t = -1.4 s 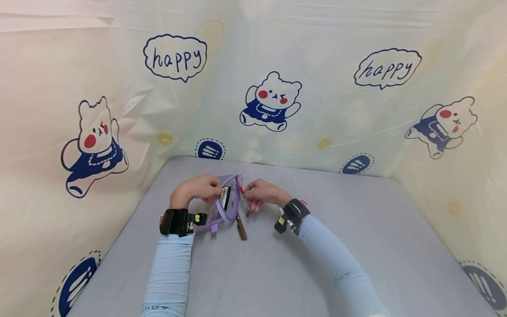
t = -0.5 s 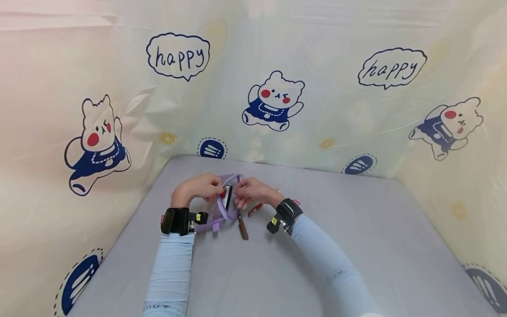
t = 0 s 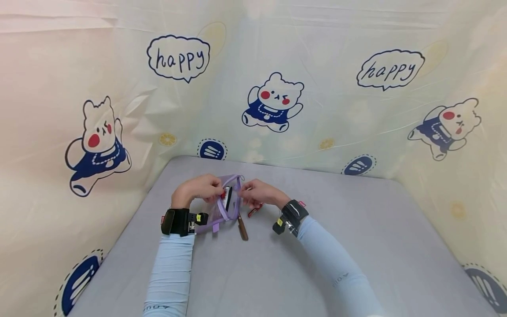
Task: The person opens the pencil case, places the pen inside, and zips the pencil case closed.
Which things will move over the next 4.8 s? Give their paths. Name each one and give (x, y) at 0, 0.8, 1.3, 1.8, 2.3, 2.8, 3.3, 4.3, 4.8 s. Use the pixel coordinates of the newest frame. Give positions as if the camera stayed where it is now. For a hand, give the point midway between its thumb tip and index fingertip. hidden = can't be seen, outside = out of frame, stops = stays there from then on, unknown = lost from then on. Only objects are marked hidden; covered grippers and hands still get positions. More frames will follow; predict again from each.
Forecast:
red pen: (255, 210) (255, 210) (260, 207) (260, 207) (263, 210) (264, 204) (259, 200) (240, 200) (232, 200)
right hand: (232, 196) (246, 203) (255, 204) (253, 205) (253, 206) (254, 201) (248, 197) (229, 196) (221, 196)

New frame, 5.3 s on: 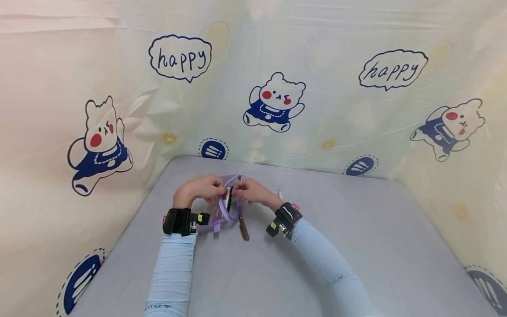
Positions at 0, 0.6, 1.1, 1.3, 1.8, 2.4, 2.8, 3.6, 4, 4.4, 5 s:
pale pink pen: (280, 196) (280, 196) (280, 196) (280, 196) (280, 196) (280, 208) (280, 207) (261, 201) (251, 201) (241, 200) (229, 199)
right hand: (225, 194) (238, 194) (253, 192) (260, 193) (269, 198) (272, 202) (271, 201) (253, 194) (243, 195) (233, 194) (225, 190)

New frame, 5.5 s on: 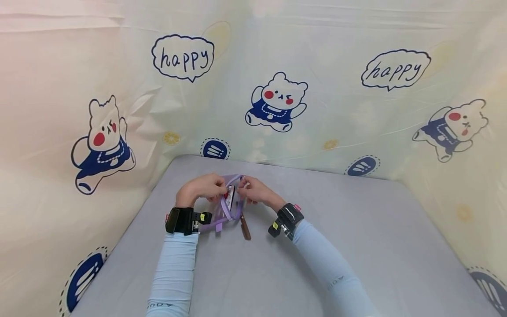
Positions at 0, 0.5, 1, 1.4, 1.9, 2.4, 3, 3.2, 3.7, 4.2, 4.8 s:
brown pen: (244, 225) (244, 225) (244, 225) (244, 225) (245, 225) (248, 225) (254, 224) (258, 221) (250, 208) (241, 200) (231, 198)
right hand: (231, 190) (239, 195) (239, 208) (236, 214) (233, 220) (236, 221) (244, 224) (247, 220) (242, 206) (233, 198) (227, 192)

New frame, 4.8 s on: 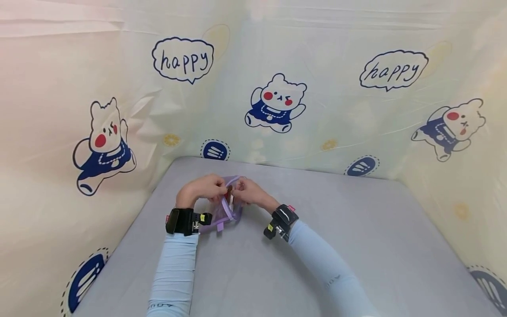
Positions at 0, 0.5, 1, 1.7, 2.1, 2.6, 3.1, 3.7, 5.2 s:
left hand: (215, 194) (215, 194) (219, 196) (227, 202) (226, 193) (230, 170) (232, 179) stops
right hand: (227, 193) (239, 190) (243, 186) (241, 181) (240, 182) (240, 179) (239, 182) (241, 184) (239, 195)

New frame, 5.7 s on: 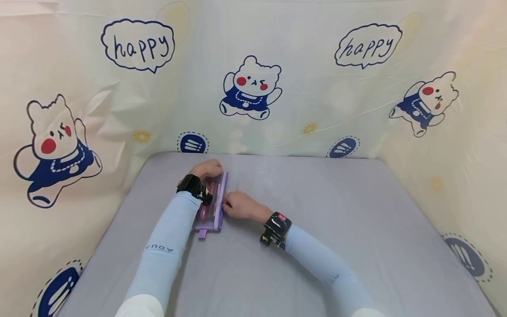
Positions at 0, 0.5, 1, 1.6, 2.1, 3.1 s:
purple mesh pencil case: (210, 203) (213, 204) (218, 203) (221, 210) stops
left hand: (212, 174) (217, 174) (222, 173) (229, 155) (236, 170) (238, 184)
right hand: (217, 209) (220, 227) (225, 237) (245, 210) (274, 181) (280, 193)

